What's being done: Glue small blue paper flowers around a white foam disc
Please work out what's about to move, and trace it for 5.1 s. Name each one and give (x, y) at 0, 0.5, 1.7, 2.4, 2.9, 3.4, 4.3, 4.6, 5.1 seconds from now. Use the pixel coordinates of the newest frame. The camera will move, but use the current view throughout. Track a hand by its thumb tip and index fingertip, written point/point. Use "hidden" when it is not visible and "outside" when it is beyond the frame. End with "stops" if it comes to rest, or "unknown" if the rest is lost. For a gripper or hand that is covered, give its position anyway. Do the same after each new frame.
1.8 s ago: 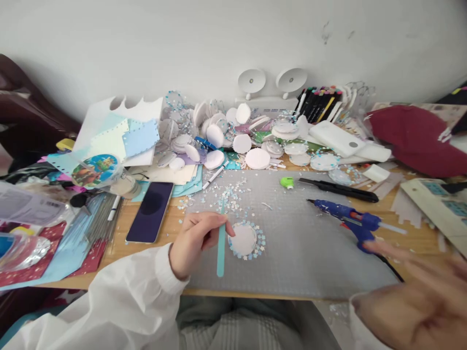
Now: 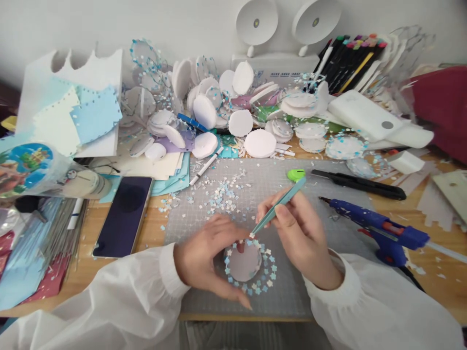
teal tweezers: (279, 206) (269, 213) (264, 212) (266, 211) (269, 210) (271, 213) (264, 216) stops
foam disc with pale blue and white flower rings: (247, 263) (247, 267) (249, 262) (248, 258) (240, 255) (239, 256) (239, 253) (239, 253) (236, 251)
left hand: (250, 310)/(258, 244) (250, 313)/(260, 250) (253, 310)/(258, 242) (255, 307)/(255, 240) (251, 310)/(251, 235) (251, 307)/(248, 234) (252, 299)/(250, 231) stops
right hand: (280, 207)/(274, 210) (263, 219)/(260, 223) (260, 212)/(258, 221) (266, 209)/(262, 214) (269, 208)/(265, 212) (267, 218)/(265, 213) (259, 217)/(261, 218) (259, 217)/(263, 219) (256, 217)/(259, 218)

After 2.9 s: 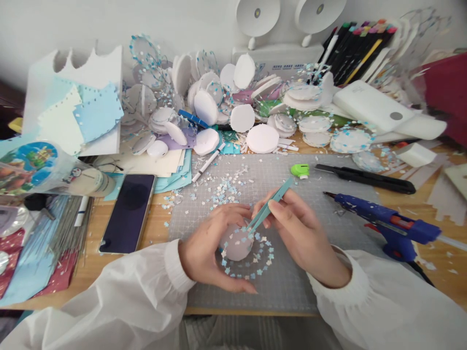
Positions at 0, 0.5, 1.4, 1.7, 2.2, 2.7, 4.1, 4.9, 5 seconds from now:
teal tweezers: (271, 204) (274, 207) (267, 210) (266, 210) (264, 209) (269, 203) (265, 215) (268, 205) (268, 205)
foam disc with pale blue and white flower rings: (243, 250) (242, 251) (242, 248) (242, 248) (239, 245) (237, 243) (234, 242) stops
left hand: (255, 304)/(253, 229) (255, 300)/(250, 229) (256, 293)/(253, 226) (256, 296)/(253, 228) (256, 294)/(251, 226) (254, 290)/(247, 224) (251, 299)/(244, 211) (244, 306)/(244, 217) (243, 307)/(243, 218)
right hand: (272, 202)/(268, 206) (269, 212)/(268, 208) (262, 212)/(264, 212) (262, 212)/(266, 214) (259, 211)/(262, 213) (268, 203)/(266, 205) (259, 212)/(273, 223) (267, 199)/(273, 210) (269, 197)/(274, 207)

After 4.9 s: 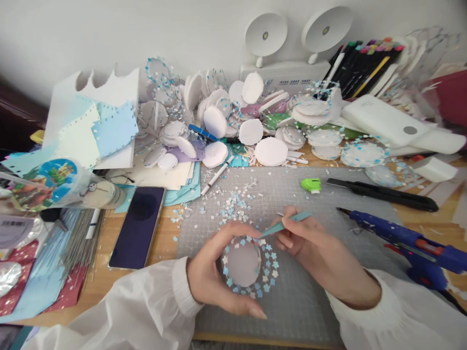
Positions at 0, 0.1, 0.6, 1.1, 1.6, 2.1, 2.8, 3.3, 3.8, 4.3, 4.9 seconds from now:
teal tweezers: (283, 225) (283, 224) (286, 223) (293, 224) (286, 223) (297, 228) (294, 229) (302, 219) (307, 224) stops
foam disc with pale blue and white flower rings: (246, 264) (246, 265) (244, 262) (244, 257) (240, 246) (256, 250) (258, 254) (261, 252) (261, 259) (261, 259) (255, 249)
left hand: (264, 339)/(259, 238) (262, 340)/(258, 238) (261, 331)/(248, 238) (258, 320)/(241, 241) (260, 291)/(243, 224) (233, 238)/(252, 228) (253, 272)/(259, 228) (225, 230)/(231, 199) (162, 204)/(138, 191) (165, 201)/(136, 187) (215, 224)/(215, 192)
right hand: (282, 218)/(288, 229) (284, 216)/(288, 226) (288, 209)/(291, 222) (293, 212)/(287, 221) (268, 231)/(267, 237) (273, 235)/(275, 246) (267, 238)/(271, 251) (279, 230)/(280, 242) (282, 237)/(283, 244) (281, 238)/(284, 245) (282, 234)/(282, 242)

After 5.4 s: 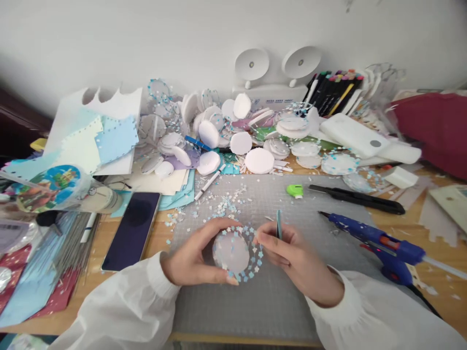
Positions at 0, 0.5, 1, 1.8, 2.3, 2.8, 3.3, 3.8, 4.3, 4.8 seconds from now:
teal tweezers: (279, 226) (288, 269) (253, 283) (262, 291) (259, 293) (258, 291) (272, 291) (303, 238) (280, 230) (293, 242)
foam disc with pale blue and white flower rings: (236, 253) (231, 250) (235, 250) (227, 246) (224, 243) (225, 243) (228, 245) (245, 239) (245, 238) (249, 215)
left hand: (235, 289)/(239, 226) (241, 285)/(244, 229) (245, 283)/(247, 230) (246, 285)/(234, 227) (244, 284)/(231, 224) (245, 284)/(233, 225) (241, 291)/(236, 225) (238, 256)/(238, 228) (226, 238)/(230, 222) (233, 247)/(235, 241)
right hand: (256, 232)/(257, 244) (254, 258)/(252, 251) (243, 271)/(237, 263) (259, 265)/(234, 260) (256, 264)/(235, 263) (256, 263)/(235, 261) (251, 276)/(242, 257) (268, 234)/(266, 235) (257, 233)/(259, 240) (264, 238)/(264, 244)

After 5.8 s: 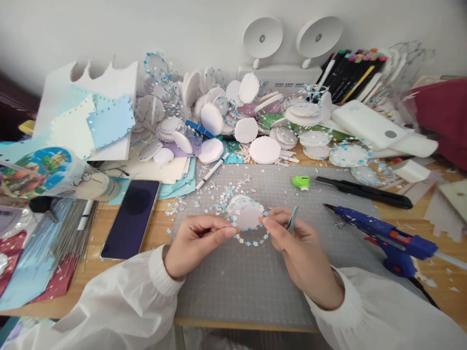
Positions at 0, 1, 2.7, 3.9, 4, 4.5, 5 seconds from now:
teal tweezers: (293, 221) (285, 218) outside (424, 302) (422, 302) (313, 217) (319, 223)
foam disc with pale blue and white flower rings: (247, 218) (243, 217) (241, 236) (252, 255) (252, 255) (252, 255) (262, 249)
plain white foam disc: (265, 150) (265, 150) (265, 150) (268, 130) (267, 134) (187, 224) (204, 276)
left hand: (237, 232)/(235, 236) (240, 237)/(238, 242) (227, 231)/(215, 245) (265, 139)/(261, 139) (264, 139)/(260, 141) (186, 237)/(198, 214) (180, 275)/(215, 267)
right hand: (265, 222)/(266, 230) (263, 217)/(265, 229) (441, 281)/(445, 265) unknown

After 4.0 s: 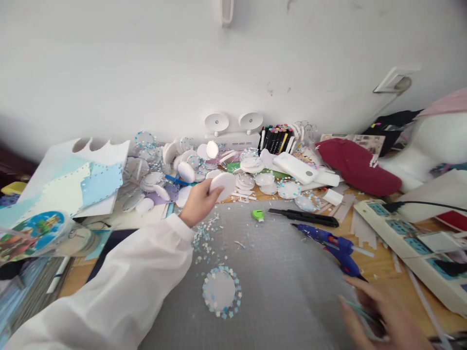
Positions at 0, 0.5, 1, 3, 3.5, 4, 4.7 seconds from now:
teal tweezers: (361, 313) (274, 247) (280, 252) stops
foam disc with pale blue and white flower rings: (221, 291) (221, 291) (228, 283) hidden hidden hidden (218, 284)
plain white foam disc: (223, 186) (159, 264) (174, 318) hidden hidden hidden hidden
foam disc with blue flower wire ring: (144, 142) (144, 142) (144, 142) (147, 106) (136, 127) (149, 146) (149, 146)
left hand: (222, 189)/(222, 189) (158, 275)/(170, 255) (153, 323)/(184, 305) (139, 103)/(136, 105) (157, 130)/(157, 126) (180, 154)/(177, 150) (146, 206)/(158, 208)
right hand: (330, 296)/(332, 277) (269, 263)/(266, 248) (231, 297)/(233, 258) unknown

